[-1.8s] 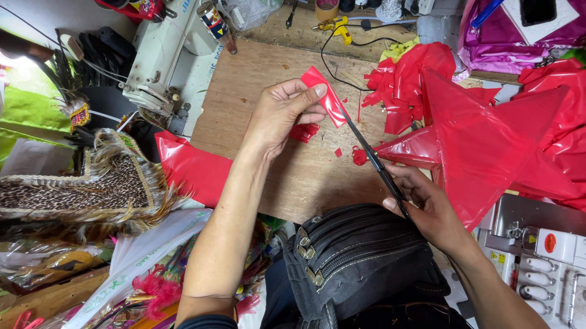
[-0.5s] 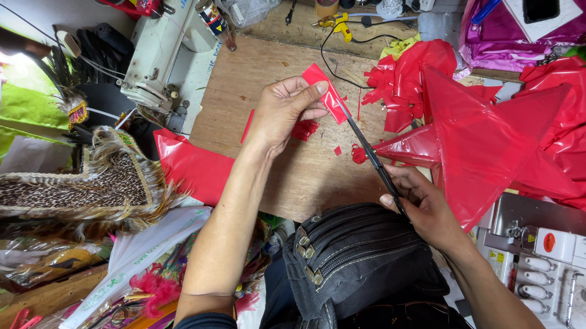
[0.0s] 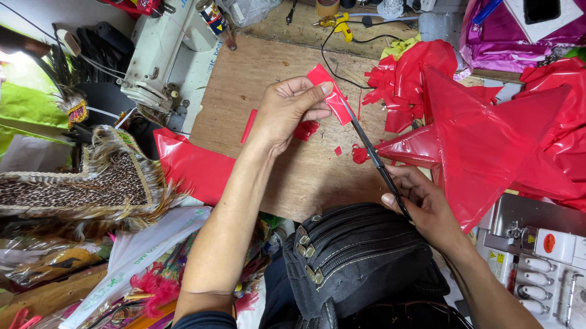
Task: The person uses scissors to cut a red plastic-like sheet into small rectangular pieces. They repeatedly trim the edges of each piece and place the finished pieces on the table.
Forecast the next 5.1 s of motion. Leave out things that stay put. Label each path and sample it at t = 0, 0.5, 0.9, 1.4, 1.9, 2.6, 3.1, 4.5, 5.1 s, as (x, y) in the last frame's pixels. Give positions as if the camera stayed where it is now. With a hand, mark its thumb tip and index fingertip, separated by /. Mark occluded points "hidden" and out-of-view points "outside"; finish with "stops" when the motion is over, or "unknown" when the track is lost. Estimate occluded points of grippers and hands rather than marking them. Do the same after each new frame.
black scissors: (372, 152) (371, 151) (371, 150) (373, 149) (373, 150) (373, 151) (372, 157) (384, 88) (411, 74)
small red plastic piece: (331, 94) (334, 99) (336, 98) (339, 100) (341, 103) (341, 100) (328, 81) (368, 139) (380, 119)
left hand: (332, 86)/(328, 91) (335, 90)/(331, 93) (337, 90)/(333, 93) (337, 89)/(334, 92) (336, 90)/(335, 93) (338, 87)/(335, 91) (320, 74)/(316, 73) (369, 132)/(370, 126) (368, 141)/(368, 136)
right hand: (384, 199)/(385, 171) (382, 196)/(383, 170) (382, 196)/(384, 169) (381, 194)/(383, 166) (382, 196)/(384, 169) (383, 197)/(383, 168) (384, 204)/(380, 174) (367, 139)/(387, 104) (378, 117)/(405, 95)

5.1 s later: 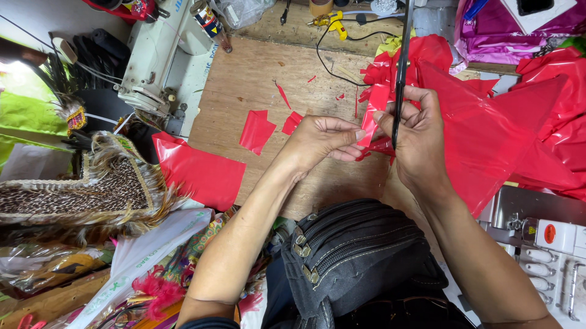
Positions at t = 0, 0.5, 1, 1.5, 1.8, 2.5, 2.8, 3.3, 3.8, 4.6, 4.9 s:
black scissors: (402, 69) (400, 70) (360, 138) (360, 128) stops
small red plastic piece: (374, 114) (356, 96) (302, 33) (325, 49) (333, 56) (332, 53) (333, 55) (333, 55) (333, 54) (336, 62) (336, 62)
left hand: (363, 136)/(362, 132) (351, 119)/(349, 115) (308, 59)/(307, 54) (332, 73)/(329, 69) (338, 79)/(336, 75) (334, 78)/(333, 74) (335, 79)/(335, 75) (335, 80)/(334, 75) (335, 79)/(333, 75) stops
right hand: (371, 113)/(397, 89) (375, 112)/(399, 89) (365, 186)/(359, 156) (366, 172)/(365, 144) (364, 169)/(366, 138) (361, 165)/(364, 132) (363, 166)/(367, 134) (363, 167)/(365, 135) (365, 167)/(367, 135) (366, 168)/(370, 138) (367, 169)/(370, 139)

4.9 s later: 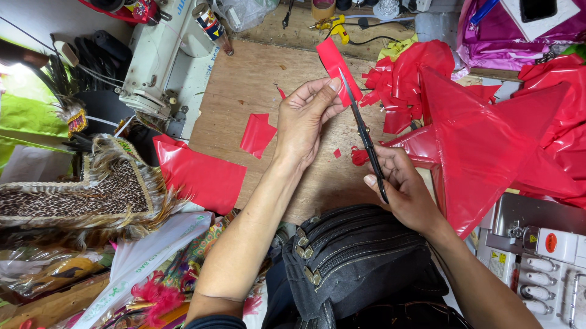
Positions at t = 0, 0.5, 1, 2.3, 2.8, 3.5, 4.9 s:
small red plastic piece: (339, 70) (343, 78) (343, 79) (340, 78) (342, 78) (320, 54) (328, 58)
left hand: (337, 84)/(336, 81) (343, 90)/(342, 89) (342, 91)/(341, 90) (338, 91)/(339, 89) (341, 92)/(341, 90) (322, 71)/(319, 66) (330, 74)/(328, 71)
right hand: (368, 177)/(371, 147) (369, 179)/(372, 149) (370, 181)/(373, 151) (373, 179)/(376, 152) (370, 179)/(373, 150) (372, 185)/(369, 160) (369, 185)/(370, 157)

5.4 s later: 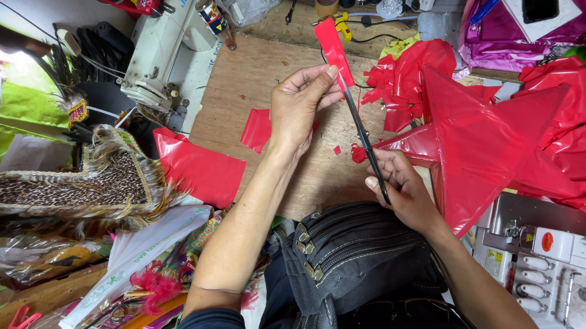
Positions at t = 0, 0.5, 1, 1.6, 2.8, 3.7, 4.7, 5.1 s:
black scissors: (363, 137) (364, 136) (364, 136) (365, 136) (364, 137) (365, 137) (372, 184) (370, 187)
small red plastic piece: (333, 53) (337, 60) (338, 60) (345, 73) (341, 77) (348, 86) (325, 93) (345, 108)
left hand: (334, 69)/(331, 68) (337, 75)/(335, 73) (333, 76)/(333, 74) (342, 84)/(341, 84) (329, 69)/(331, 67) (336, 76)/(336, 76) (309, 92)/(312, 91) (337, 103)/(336, 103)
right hand: (370, 181)/(371, 153) (371, 182)/(372, 156) (372, 181)/(372, 155) (370, 180)/(371, 153) (369, 183)/(372, 154) (370, 181)/(371, 155) (377, 202)/(375, 185) (376, 155)/(379, 145)

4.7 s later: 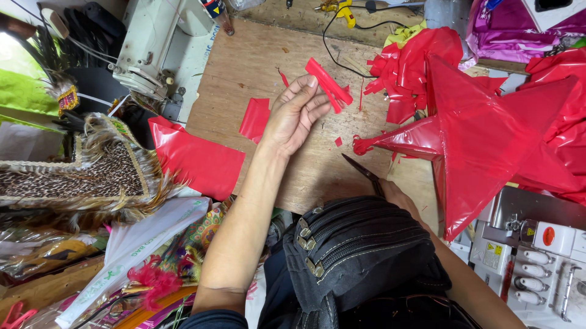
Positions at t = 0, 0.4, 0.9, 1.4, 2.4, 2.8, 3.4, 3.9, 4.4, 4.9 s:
small red plastic piece: (328, 84) (348, 100) (361, 107) (357, 110) (321, 126) stops
small red plastic piece: (256, 119) (256, 119) (256, 119) (256, 119) (265, 121) (312, 94) (332, 121) (349, 128) (350, 144) (351, 136)
left hand: (312, 84)/(316, 83) (342, 95)/(340, 95) (349, 104)/(350, 97) (349, 99)/(355, 103) (259, 122)/(256, 123) (299, 94)/(301, 98) (327, 116)/(325, 115) (333, 127)/(332, 125) (324, 131)/(327, 128) (318, 120)/(327, 106)
right hand: (378, 197)/(376, 179) (379, 150)/(383, 139) (375, 95)/(368, 94) (370, 105)/(373, 91) (399, 185)/(406, 176) (355, 132)/(358, 119) (341, 114)/(337, 125) (356, 124)/(351, 114) (373, 133)/(361, 129) (357, 136)/(358, 132)

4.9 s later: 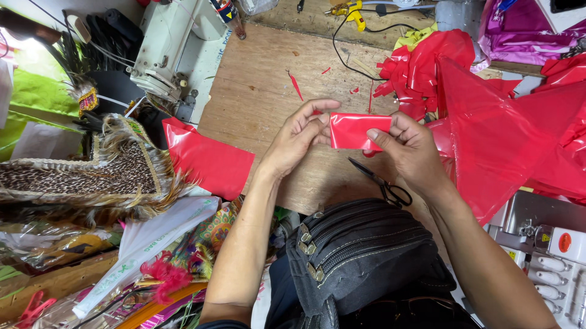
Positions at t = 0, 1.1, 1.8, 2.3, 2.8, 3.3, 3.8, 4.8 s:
black scissors: (381, 182) (381, 182) (381, 182) (381, 182) (381, 182) (381, 182) (382, 183) (366, 133)
small red plastic piece: (360, 132) (364, 135) (369, 129) (367, 128) (358, 123) (350, 122) (309, 89) (313, 68)
left hand: (327, 118)/(337, 104) (342, 132)/(348, 119) (343, 145)/(355, 148) (358, 146)/(359, 140) (359, 130)/(359, 129) (356, 123)/(353, 122) (311, 88)/(311, 91) (316, 68)/(316, 71)
right hand: (367, 132)/(367, 129) (381, 132)/(376, 122) (383, 134)/(380, 122) (380, 131)/(384, 102) (358, 141)/(363, 123) (355, 144)/(358, 144) (383, 204)/(389, 193) (378, 175)/(379, 137)

